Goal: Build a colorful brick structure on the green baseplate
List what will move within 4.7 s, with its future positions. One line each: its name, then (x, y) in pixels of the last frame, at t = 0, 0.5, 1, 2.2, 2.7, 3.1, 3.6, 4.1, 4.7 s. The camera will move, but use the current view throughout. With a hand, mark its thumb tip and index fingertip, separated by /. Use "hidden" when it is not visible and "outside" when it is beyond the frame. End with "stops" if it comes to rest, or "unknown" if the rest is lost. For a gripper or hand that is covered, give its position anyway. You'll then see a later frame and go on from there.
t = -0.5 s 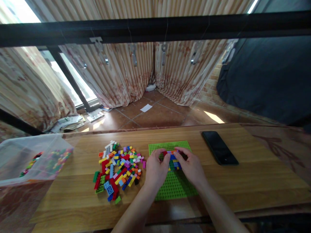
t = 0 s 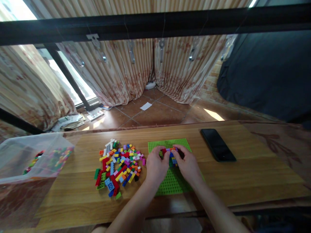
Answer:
small pale pink brick: hidden hidden hidden hidden hidden (134, 160) (138, 159) (141, 156) (157, 151)
left hand: (168, 153)/(166, 150) (160, 147)/(160, 145) (127, 137)/(130, 136) (110, 140)/(113, 139) (105, 141)/(109, 140) (116, 148)/(119, 144) (132, 156)/(135, 155) (137, 159)/(142, 147) (142, 162)/(149, 150)
right hand: (173, 151)/(172, 147) (188, 144)/(182, 143) (193, 148)/(186, 146) (144, 169)/(138, 163) (134, 170)/(129, 159) (136, 166)/(132, 162) (141, 164)/(136, 162) (142, 160)/(139, 156) (158, 152)/(157, 150)

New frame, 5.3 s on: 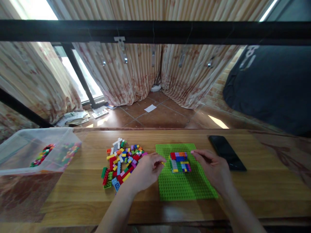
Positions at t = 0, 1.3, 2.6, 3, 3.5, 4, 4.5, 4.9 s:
small yellow brick: (162, 162) (172, 161) hidden hidden hidden hidden hidden hidden
small pale pink brick: (192, 152) (183, 158) (187, 155) (187, 156) (186, 157) (185, 156) hidden hidden
left hand: (162, 165)/(169, 166) (171, 162)/(174, 163) (174, 156)/(172, 154) stops
right hand: (194, 154)/(191, 153) (186, 158)/(182, 159) (189, 156)/(187, 158) (190, 157)/(187, 158) (188, 157)/(185, 158) (187, 157)/(184, 157) (186, 156)/(186, 156) (186, 157)/(187, 155)

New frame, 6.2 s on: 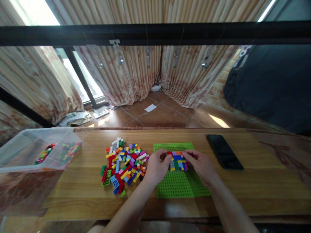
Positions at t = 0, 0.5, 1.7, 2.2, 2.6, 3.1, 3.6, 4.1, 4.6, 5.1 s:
small orange brick: hidden hidden hidden hidden hidden (144, 174) (144, 174) (144, 174) (144, 173) (164, 158)
left hand: (170, 155)/(171, 155) (162, 146)/(165, 149) (126, 141)/(129, 139) (128, 141)/(130, 139) (128, 142)/(130, 140) (128, 142)/(130, 140) (131, 142)/(132, 140) (131, 142)/(132, 140) (129, 143)/(131, 140) (134, 144)/(135, 141)
right hand: (182, 153)/(181, 154) (188, 151)/(186, 151) (137, 181)/(137, 177) (137, 180)/(138, 171) (140, 175)/(140, 170) (148, 167)/(147, 162) (147, 167)/(145, 165) (149, 166)/(145, 165) (146, 174)/(143, 173) (165, 160)/(163, 159)

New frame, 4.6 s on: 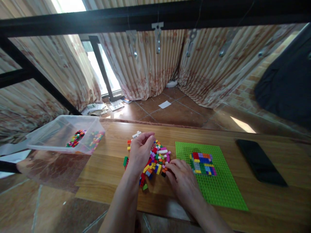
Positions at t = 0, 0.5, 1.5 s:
small orange brick: (165, 169) (191, 158) (211, 159)
left hand: (156, 137)/(156, 135) (161, 138)/(159, 136) (191, 161)/(193, 158)
right hand: (168, 170)/(164, 169) (193, 160)/(190, 158) (215, 161)/(210, 157)

